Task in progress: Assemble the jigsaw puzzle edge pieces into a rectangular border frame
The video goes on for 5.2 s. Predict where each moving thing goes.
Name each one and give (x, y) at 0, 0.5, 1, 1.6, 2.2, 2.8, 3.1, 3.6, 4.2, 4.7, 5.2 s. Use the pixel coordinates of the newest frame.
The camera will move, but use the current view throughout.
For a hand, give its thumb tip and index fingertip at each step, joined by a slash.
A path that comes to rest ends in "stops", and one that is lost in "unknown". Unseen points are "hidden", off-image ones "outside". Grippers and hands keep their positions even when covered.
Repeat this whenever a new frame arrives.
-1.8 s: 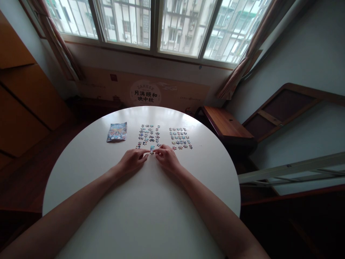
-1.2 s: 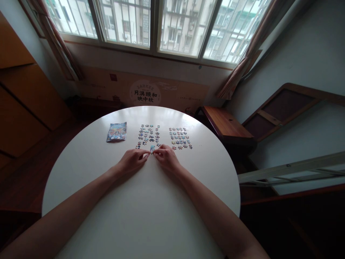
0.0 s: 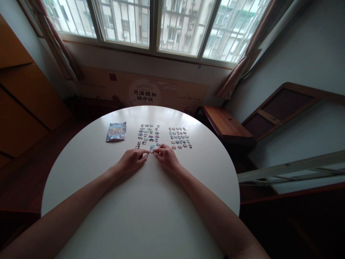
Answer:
left hand: (147, 155)/(151, 152) (147, 156)/(152, 152) (148, 156)/(152, 151) (148, 155)/(151, 152) (148, 156)/(150, 153) (147, 156)/(150, 153) (148, 156)/(151, 153) (147, 156)/(150, 154) (147, 156)/(150, 153) (140, 138)/(134, 146) (139, 124)/(140, 123)

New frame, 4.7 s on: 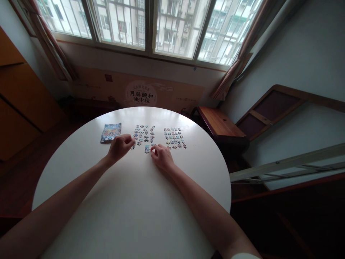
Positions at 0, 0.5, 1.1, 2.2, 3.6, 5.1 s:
small jigsaw edge piece: (138, 127) (138, 127) (137, 126) (145, 151) (146, 156) (146, 155)
left hand: (135, 139)/(128, 147) (134, 125)/(136, 124) (138, 128)/(137, 127) (146, 153)/(145, 153) (143, 156)/(145, 154) (143, 157)/(144, 157)

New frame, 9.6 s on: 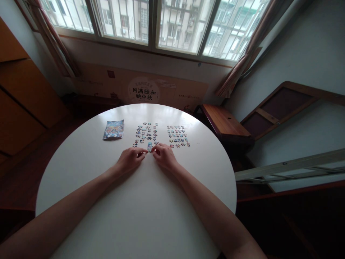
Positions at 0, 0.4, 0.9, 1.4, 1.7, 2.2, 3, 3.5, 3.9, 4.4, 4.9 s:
left hand: (144, 154)/(148, 153) (143, 154)/(148, 152) (144, 154)/(148, 152) (144, 154)/(148, 153) (144, 154)/(148, 152) (145, 154)/(147, 153) (145, 154)/(147, 153) (139, 152)/(141, 153) (143, 156)/(136, 160) stops

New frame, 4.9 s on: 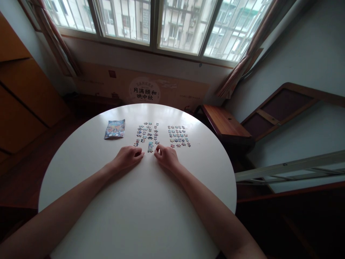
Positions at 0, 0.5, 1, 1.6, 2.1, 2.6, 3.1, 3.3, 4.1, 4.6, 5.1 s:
dark knobbed jigsaw edge piece: (146, 124) (146, 124) (146, 124) (146, 124) (146, 124) (146, 124) (146, 123) (146, 123) (147, 136) (146, 148) (147, 149)
left hand: (143, 153)/(136, 159) (143, 154)/(137, 159) (143, 153)/(137, 159) (143, 151)/(135, 157) (141, 132)/(142, 128) (142, 123)/(143, 121) (146, 126)/(145, 124) (146, 126)/(145, 124) (147, 137)/(145, 136) (146, 148)/(145, 147) (147, 151)/(145, 148)
right hand: (156, 151)/(156, 153) (157, 151)/(156, 153) (157, 151)/(156, 153) (156, 151)/(156, 153) (156, 151)/(157, 153) (156, 151)/(156, 152) (156, 151)/(156, 153) (156, 151)/(156, 152) (156, 150)/(156, 152) (155, 150)/(154, 152) (151, 153)/(150, 149)

